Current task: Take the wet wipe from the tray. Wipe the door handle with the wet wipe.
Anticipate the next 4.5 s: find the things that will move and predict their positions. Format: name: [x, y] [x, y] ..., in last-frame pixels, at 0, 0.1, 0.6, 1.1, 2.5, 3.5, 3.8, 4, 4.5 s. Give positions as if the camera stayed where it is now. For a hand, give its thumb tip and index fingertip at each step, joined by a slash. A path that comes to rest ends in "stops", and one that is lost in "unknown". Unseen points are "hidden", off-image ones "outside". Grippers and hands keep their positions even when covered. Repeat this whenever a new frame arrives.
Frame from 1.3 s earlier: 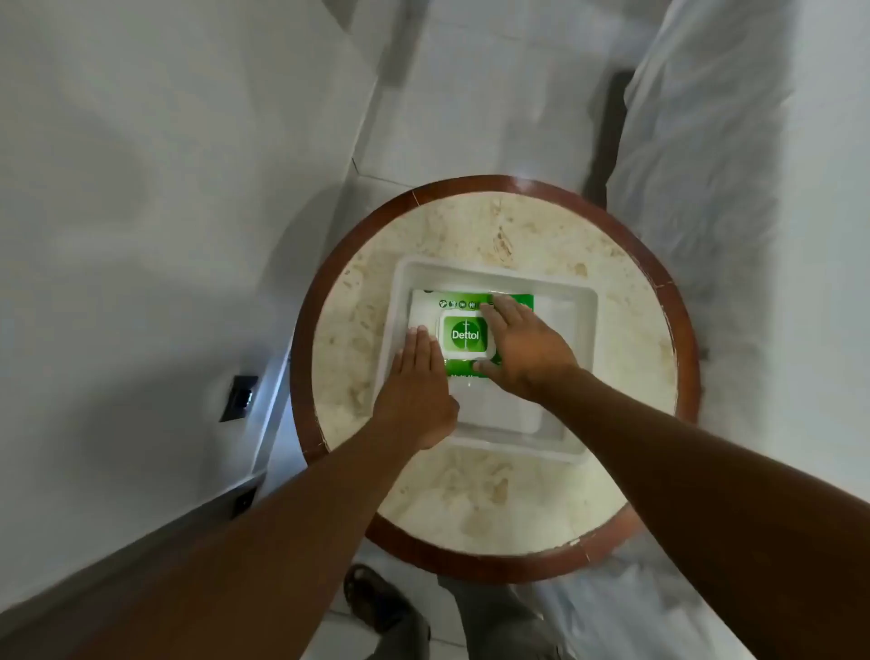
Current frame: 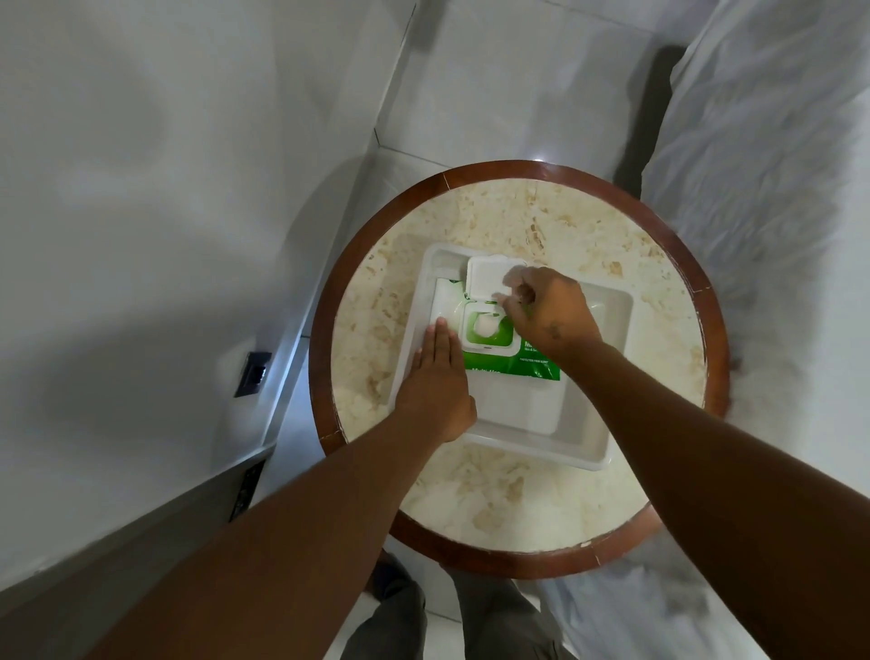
white wet wipe: [487, 325] [487, 325] [485, 326] [459, 336] hidden hidden hidden hidden hidden
right hand: [505, 306]/[511, 297] [507, 334]/[505, 311] [493, 314]/[500, 322] [487, 319]/[491, 333] unknown

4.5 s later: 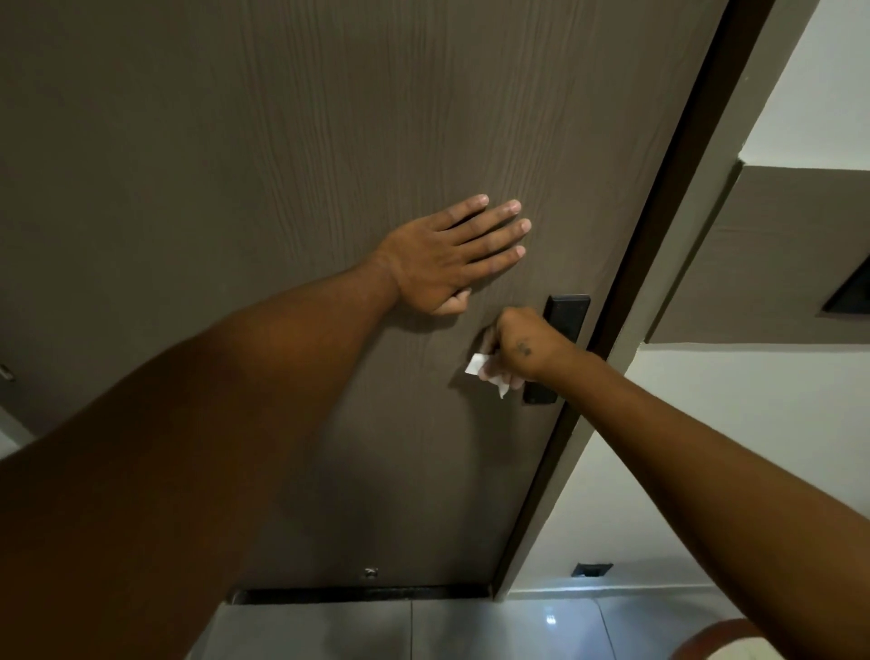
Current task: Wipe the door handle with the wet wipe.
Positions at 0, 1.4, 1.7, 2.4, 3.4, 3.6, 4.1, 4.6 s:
white wet wipe: [488, 373] [482, 367] [503, 367] [570, 365] [539, 355] [459, 364] [578, 361] [480, 355]
right hand: [483, 371]/[489, 365] [486, 362]/[488, 363] [512, 363]/[514, 360] [575, 360]/[580, 349] [550, 348]/[559, 352] [477, 356]/[480, 360] [581, 358]/[585, 355] [484, 353]/[489, 355]

